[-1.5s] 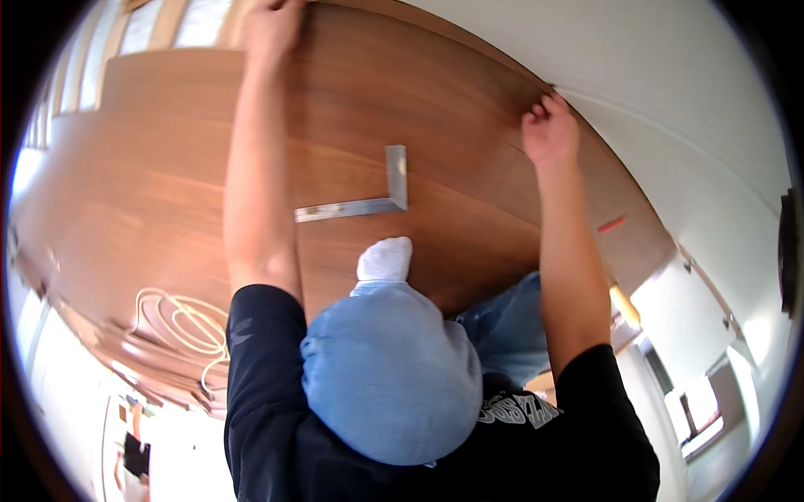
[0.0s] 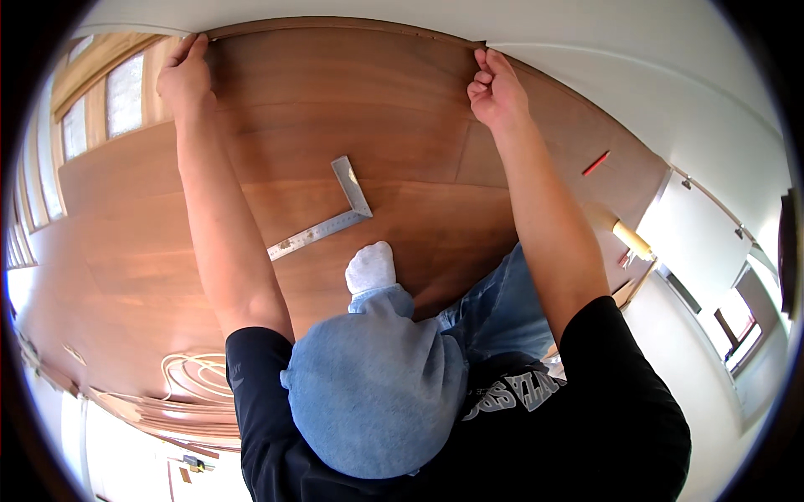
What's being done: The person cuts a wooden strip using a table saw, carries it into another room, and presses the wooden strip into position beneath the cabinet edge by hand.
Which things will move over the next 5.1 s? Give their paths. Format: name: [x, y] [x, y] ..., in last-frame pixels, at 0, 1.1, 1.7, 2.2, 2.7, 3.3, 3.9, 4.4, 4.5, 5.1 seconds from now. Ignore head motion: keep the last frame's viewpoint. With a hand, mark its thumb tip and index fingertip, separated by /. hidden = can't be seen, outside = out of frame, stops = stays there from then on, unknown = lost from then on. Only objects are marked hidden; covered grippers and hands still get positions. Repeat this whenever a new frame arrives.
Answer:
thin brown wooden strip: [345, 23] [336, 14] [344, 16] [350, 15] [365, 15] [372, 21] stops
metal try square: [342, 221] [342, 221] [342, 221] [342, 221] [342, 221] [342, 221] [315, 232] [236, 269] [245, 264] hidden
left hand: [205, 36]/[197, 38] [204, 33]/[191, 42] [195, 36]/[187, 41] [203, 30]/[194, 39] [215, 26]/[199, 36] [226, 64]/[215, 62] [308, 250]/[301, 232] [236, 297]/[222, 291] [245, 301]/[230, 295] [272, 273]/[256, 258]
right hand: [494, 53]/[491, 49] [482, 47]/[481, 45] [495, 51]/[493, 49] [489, 51]/[489, 48] [480, 49]/[478, 47] [488, 53]/[489, 47] [506, 172]/[508, 158] [515, 204]/[521, 189] [508, 207]/[515, 189] [509, 187]/[513, 174]

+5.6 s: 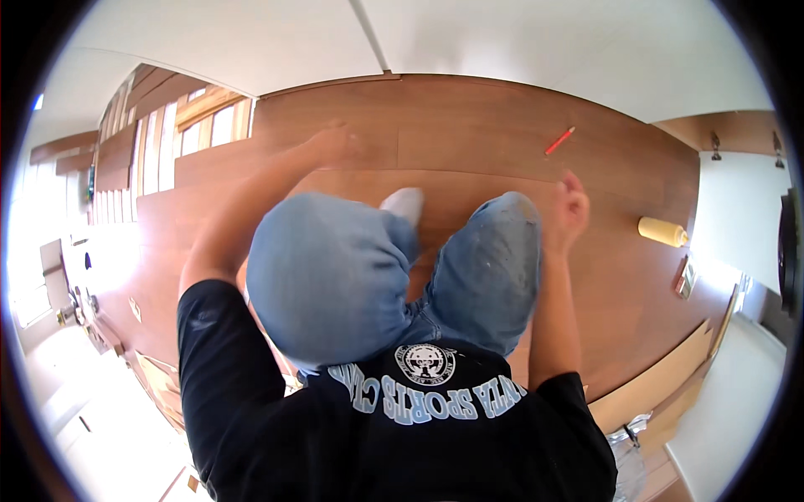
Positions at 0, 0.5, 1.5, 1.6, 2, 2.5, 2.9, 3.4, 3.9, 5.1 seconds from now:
red pencil: [560, 141] [560, 141] [560, 141] [560, 141] [560, 141] [560, 141] [560, 141] [560, 141] [575, 140] [558, 345]
white cabinet door with dark stripe: [258, 38] [258, 38] [258, 38] [258, 38] [314, 55] [313, 82] [178, 138] [143, 157] [137, 174] [137, 174]
white cabinet door with dark stripe: [502, 38] [502, 38] [502, 38] [502, 38] [502, 38] [502, 38] [502, 38] [502, 38] [502, 38] [673, 137]
left hand: [345, 153]/[347, 148] [431, 99]/[409, 96] [303, 60]/[321, 45] [310, 40]/[337, 23] [337, 7]/[330, 3] [318, 55]/[326, 37] [250, 210]/[264, 175] [123, 241]/[117, 223] [147, 101]/[141, 87] [620, 236]/[641, 177]
right hand: [555, 182]/[557, 196] [594, 282]/[588, 286] [601, 288]/[600, 292] [604, 289]/[604, 293] [597, 290]/[598, 295] [596, 284]/[596, 288] [600, 284]/[600, 289] [595, 173]/[599, 174] [567, 149]/[579, 145] [553, 352]/[563, 351]

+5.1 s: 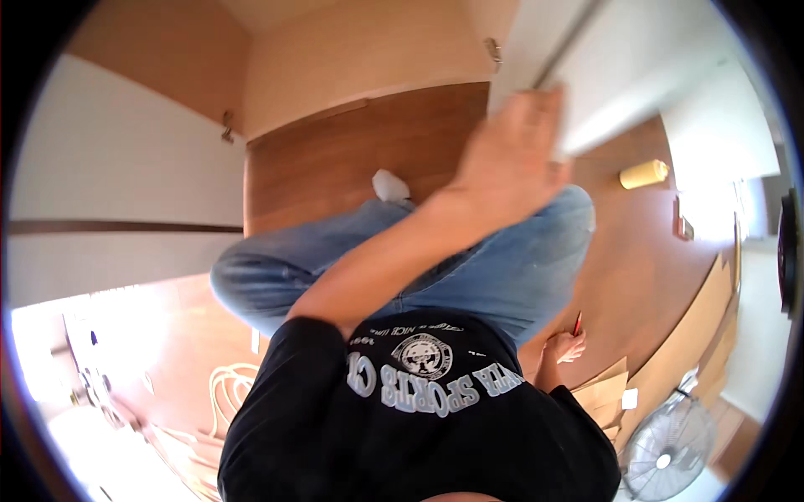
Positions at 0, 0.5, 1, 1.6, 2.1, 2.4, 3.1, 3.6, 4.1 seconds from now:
thin brown wooden strip: [308, 119] [308, 119] [308, 119] [308, 119] [276, 135] [262, 140] [255, 139] [276, 128] [291, 118]
red pencil: [578, 325] [587, 292] [559, 292] [471, 290] hidden hidden hidden hidden hidden
white cabinet door with dark stripe: [584, 63] [545, 26] [556, 90] [355, 21] stops
left hand: [561, 156]/[551, 94] [625, 141]/[600, 61] [623, 151]/[620, 107] [282, 159]/[285, 157] [272, 166]/[270, 164] [253, 183]/[251, 182] [252, 180]/[251, 180] stops
right hand: [575, 334]/[585, 330] [582, 304]/[592, 296] [573, 317]/[579, 312] [446, 150]/[437, 144] [357, 112]/[364, 109] [342, 107]/[355, 105] [334, 100]/[341, 100] [363, 70]/[369, 70] [388, 65]/[387, 68]

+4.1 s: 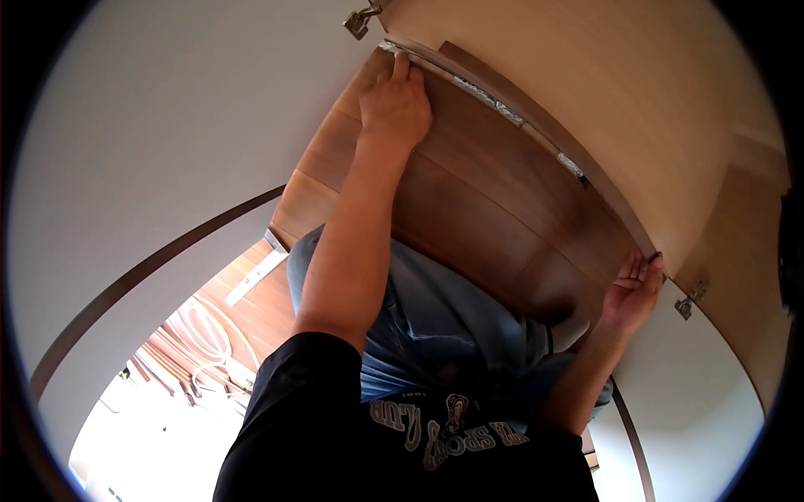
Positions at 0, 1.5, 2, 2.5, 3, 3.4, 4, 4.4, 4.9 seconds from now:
thin brown wooden strip: [565, 141] [516, 105] [518, 101] [518, 97] [532, 102] [525, 99] [501, 91] [496, 90] [512, 131]
left hand: [414, 94]/[411, 74] [416, 57]/[420, 62] [411, 49]/[416, 56] [420, 47]/[414, 57] [428, 48]/[427, 60] [424, 46]/[422, 56] [411, 39]/[414, 49] [409, 39]/[407, 48] [424, 61]/[425, 67]
right hand: [659, 267]/[656, 255] [604, 190]/[604, 186] [606, 183]/[604, 180] [605, 176]/[599, 175] [617, 189]/[613, 186] [604, 179]/[598, 178] [604, 185]/[603, 181] [601, 188]/[598, 165] [621, 220]/[621, 211]

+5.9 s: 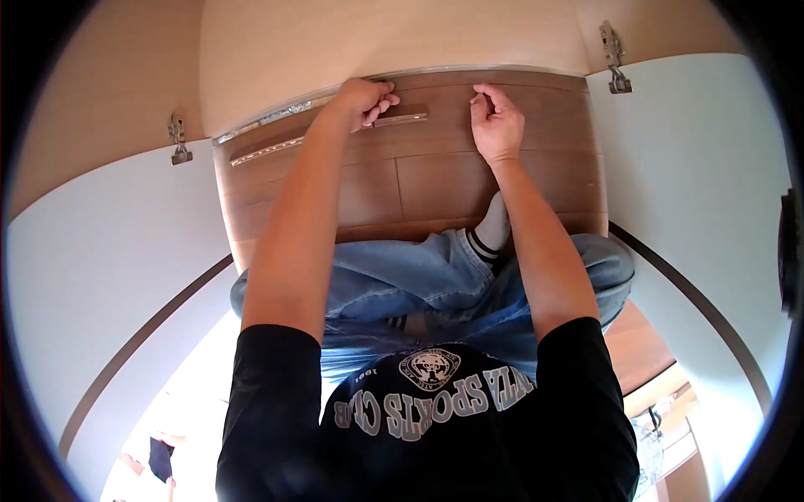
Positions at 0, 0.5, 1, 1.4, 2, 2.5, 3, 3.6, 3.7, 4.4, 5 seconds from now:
right hand: [480, 97]/[478, 89] [474, 102]/[472, 96] [469, 97]/[469, 87] [468, 97]/[480, 81] [466, 94]/[469, 81] [465, 102]/[470, 84] [457, 98]/[464, 81] [465, 93]/[474, 76] [465, 93]/[474, 76] [470, 93]/[484, 76] [465, 101]/[466, 83]

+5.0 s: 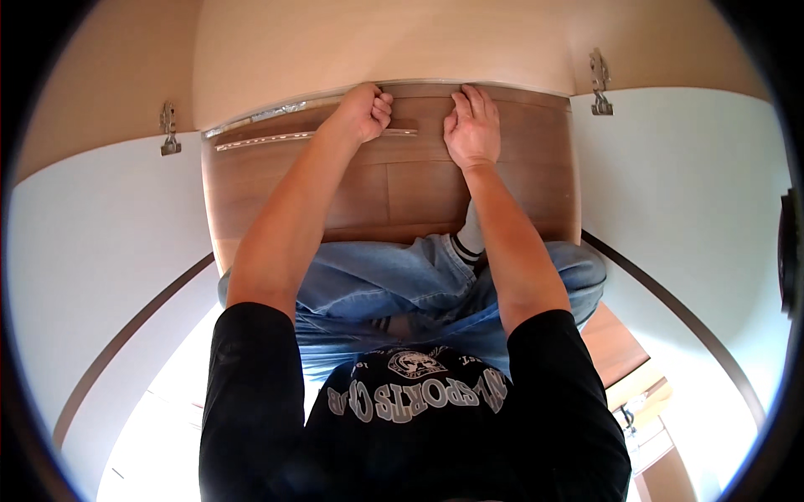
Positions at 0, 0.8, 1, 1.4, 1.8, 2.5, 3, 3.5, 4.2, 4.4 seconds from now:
thin brown wooden strip: [308, 128] [308, 128] [306, 136] [311, 132] [294, 124] [290, 111] [303, 106] [290, 109] [298, 106] [285, 108]
left hand: [379, 94]/[377, 94] [389, 112]/[393, 113] [371, 120]/[388, 108] [234, 158]/[242, 156] [233, 150]/[243, 146] [264, 122]/[258, 111] [255, 119]/[252, 108] [244, 121]/[242, 112] stops
right hand: [453, 112]/[455, 95] [407, 121]/[406, 111] [427, 141]/[428, 127] [440, 143]/[436, 127] [403, 120]/[398, 105] [385, 107]/[381, 92] [383, 98]/[391, 100] [375, 93]/[380, 104] [379, 91]/[391, 98] [382, 91]/[394, 97]

